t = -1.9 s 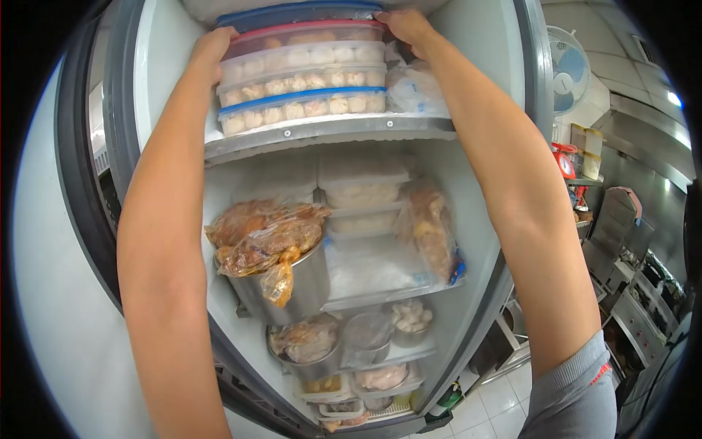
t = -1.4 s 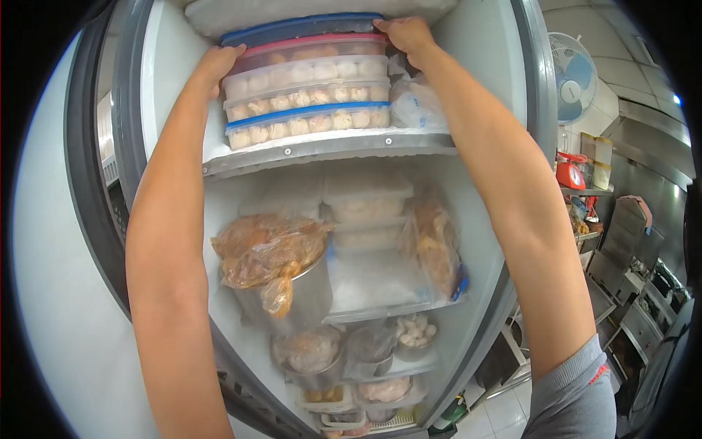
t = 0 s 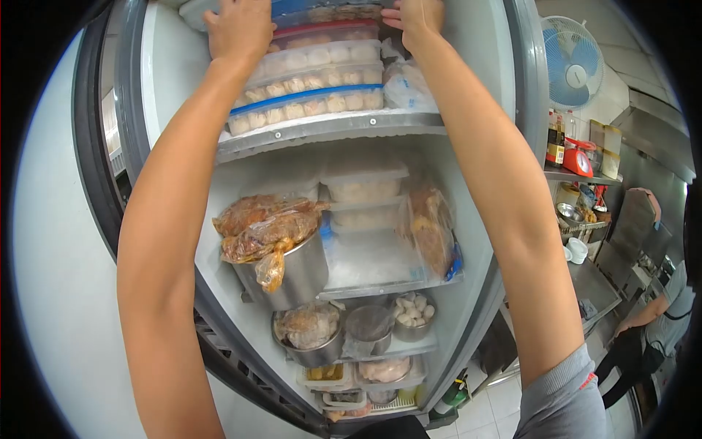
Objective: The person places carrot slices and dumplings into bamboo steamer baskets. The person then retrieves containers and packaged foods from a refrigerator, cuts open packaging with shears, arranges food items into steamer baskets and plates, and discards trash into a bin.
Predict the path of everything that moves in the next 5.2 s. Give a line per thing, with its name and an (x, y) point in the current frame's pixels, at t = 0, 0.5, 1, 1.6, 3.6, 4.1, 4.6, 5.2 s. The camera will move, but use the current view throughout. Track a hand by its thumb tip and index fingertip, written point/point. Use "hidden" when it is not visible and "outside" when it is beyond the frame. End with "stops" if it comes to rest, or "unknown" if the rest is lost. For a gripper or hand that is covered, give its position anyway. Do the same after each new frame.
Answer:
blue plastic lid with label: (320, 4) outside (297, 1) (285, 15) hidden hidden hidden outside
clear plastic dumpling container: (324, 14) (302, 12) (319, 14) (296, 23) hidden hidden hidden hidden
left hand: (270, 26)/outside (259, 29)/(213, 27) (242, 15)/outside (251, 23)/(231, 8) unknown
right hand: outside (368, 2)/(367, 9) (392, 17)/outside (378, 13)/(388, 1) unknown

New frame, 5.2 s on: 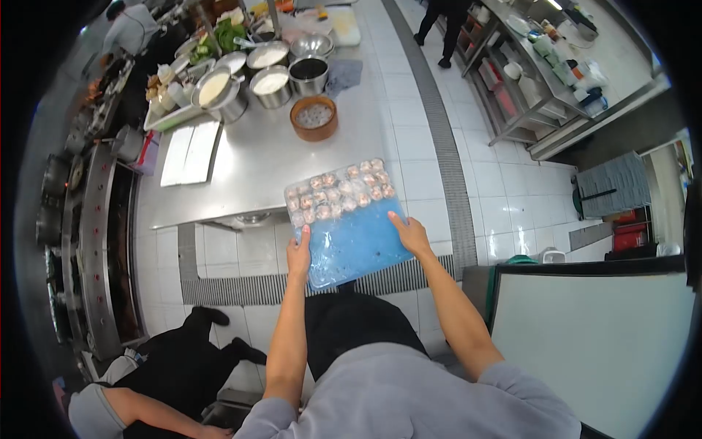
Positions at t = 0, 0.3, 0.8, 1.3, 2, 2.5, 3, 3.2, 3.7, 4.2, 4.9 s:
blue plastic lid with label: (351, 239) (342, 226) (344, 228) (346, 231) (317, 190) (316, 177) (315, 177) (316, 177) (314, 177) (329, 196) (327, 169)
clear plastic dumpling container: (346, 214) (335, 202) (339, 207) (342, 213) (317, 193) (316, 180) (315, 180) (315, 180) (313, 179) (330, 197) (330, 186)
left hand: (305, 226)/(305, 237) (294, 217)/(291, 225) (297, 215)/(295, 225) (299, 220)/(306, 225) (336, 230)/(345, 216) (289, 229)/(279, 209) (269, 208)/(247, 206) (266, 203)/(244, 198) (322, 223)/(308, 225) (318, 242)/(312, 246) (301, 223)/(304, 223)
right hand: (388, 214)/(403, 222) (385, 202)/(396, 216) (386, 203)/(397, 221) (388, 203)/(403, 216) (404, 166)/(392, 177) (361, 164)/(374, 152) (354, 151)/(373, 139) (355, 158)/(378, 145) (329, 144)/(346, 127) (328, 142)/(329, 131) (322, 93)/(329, 96)

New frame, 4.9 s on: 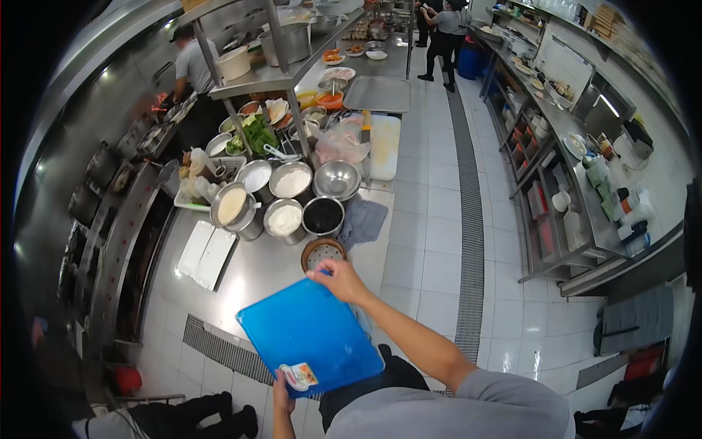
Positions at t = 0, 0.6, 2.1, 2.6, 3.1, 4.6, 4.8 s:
blue plastic lid with label: (310, 335) (493, 319) (338, 334) stops
seaweed-wrapped dumpling: hidden (350, 326) hidden hidden (324, 251) (328, 247) (328, 247)
seaweed-wrapped dumpling: hidden (337, 335) (321, 335) hidden hidden (314, 254) (314, 254)
seaweed-wrapped dumpling: hidden (339, 303) (339, 303) (339, 303) (328, 301) (319, 269) (318, 269)
seaweed-wrapped dumpling: hidden (355, 315) hidden hidden hidden (332, 262) (331, 263)
left hand: (277, 371)/(284, 363) (281, 362)/(292, 361) (320, 345)/(319, 316) (335, 321)/(330, 295) (335, 306)/(325, 292) (318, 274)/(305, 267) (252, 330)/(247, 333)
right hand: (311, 277)/(321, 277) (563, 315)/(555, 309) (343, 328)/(332, 327) (341, 319)/(327, 316) (324, 257)/(328, 248) (337, 256)/(335, 247) (382, 306)/(390, 303)

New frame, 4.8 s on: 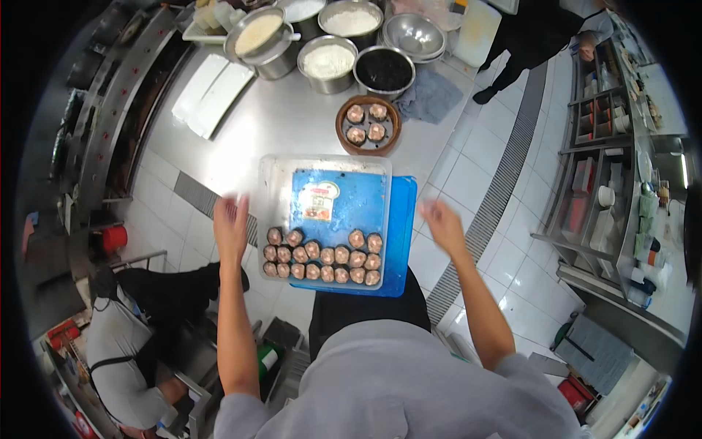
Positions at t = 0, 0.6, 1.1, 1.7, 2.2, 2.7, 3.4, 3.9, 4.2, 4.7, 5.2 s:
blue plastic lid with label: (351, 225) (506, 268) (369, 245) (361, 239) (355, 231) (355, 230) (357, 236) (370, 261) (374, 276) (358, 281) (303, 320)
clear plastic dumpling container: (325, 223) (331, 229) (344, 234) (357, 244) (360, 241) (359, 240) (360, 243) (371, 266) (373, 275) (362, 278) (306, 326)
left hand: (246, 199)/(238, 201) (268, 269)/(281, 263) (295, 289)/(302, 267) (288, 300)/(297, 272) (294, 288)/(301, 270) (300, 285)/(303, 270) (312, 289)/(319, 282) (278, 233)/(291, 236) (298, 278)/(328, 269) (316, 294)/(321, 293) (291, 364)/(304, 351)
right hand: (419, 208)/(427, 206) (546, 287)/(537, 281) (424, 243)/(419, 236) (423, 240)/(418, 229) (427, 244)/(425, 228) (427, 242)/(426, 231) (420, 240)/(418, 238) (433, 258)/(428, 258) (430, 255)/(431, 260) (342, 196)/(356, 191) (363, 287)/(340, 255)

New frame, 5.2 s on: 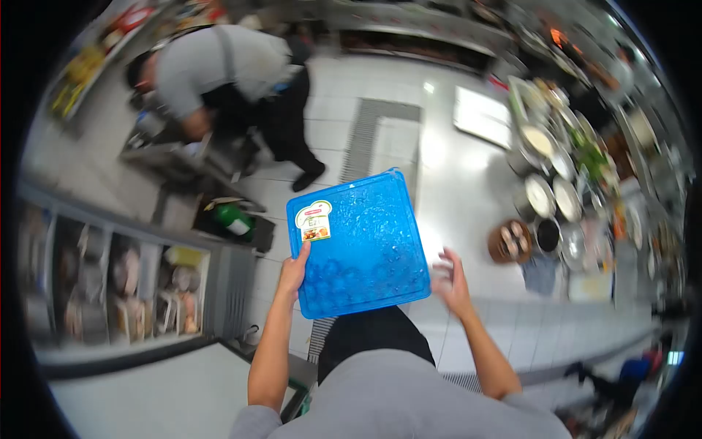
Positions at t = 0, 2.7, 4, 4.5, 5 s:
small plastic bag of meat: hidden hidden (116, 333) (177, 378) (166, 365)
left hand: (310, 243)/(316, 254) (132, 361)/(132, 356) (117, 344)/(118, 342) (203, 378)/(206, 380) (187, 360)/(189, 364)

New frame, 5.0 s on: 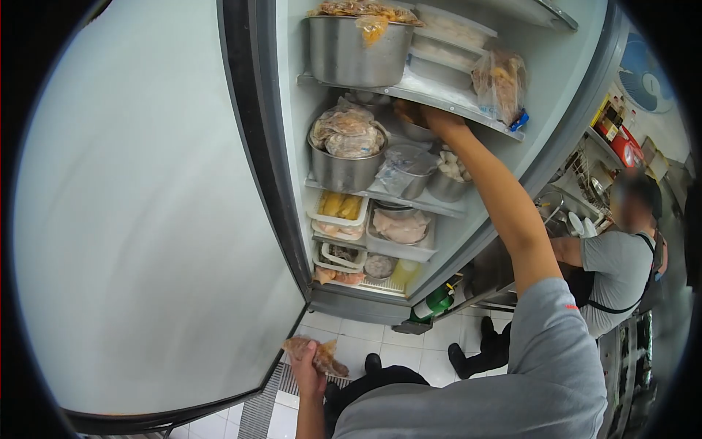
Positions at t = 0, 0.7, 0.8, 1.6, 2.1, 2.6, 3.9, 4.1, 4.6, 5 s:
small plastic bag of meat: (317, 356) (416, 224) (419, 207) (431, 160) (430, 162) (409, 183) hidden hidden hidden outside
bunch of yellow breaded rolls: hidden hidden hidden (422, 116) (429, 122) (413, 141) outside outside outside outside
refrigerator door: (143, 225) (143, 225) (143, 225) (143, 225) (143, 225) (143, 225) (183, 314) (187, 332) hidden hidden
left hand: (313, 346)/(304, 339) (421, 209)/(411, 195) (428, 190)/(419, 178) (430, 133)/(430, 132) (424, 131)/(426, 128) (395, 149)/(408, 137) outside unknown
right hand: (421, 94)/(424, 89) (439, 116)/(443, 102) (435, 117)/(438, 103) (428, 125)/(433, 114) (438, 128)/(435, 111) (430, 165)/(428, 133) (213, 424)/(194, 410) (226, 423)/(206, 403) outside outside

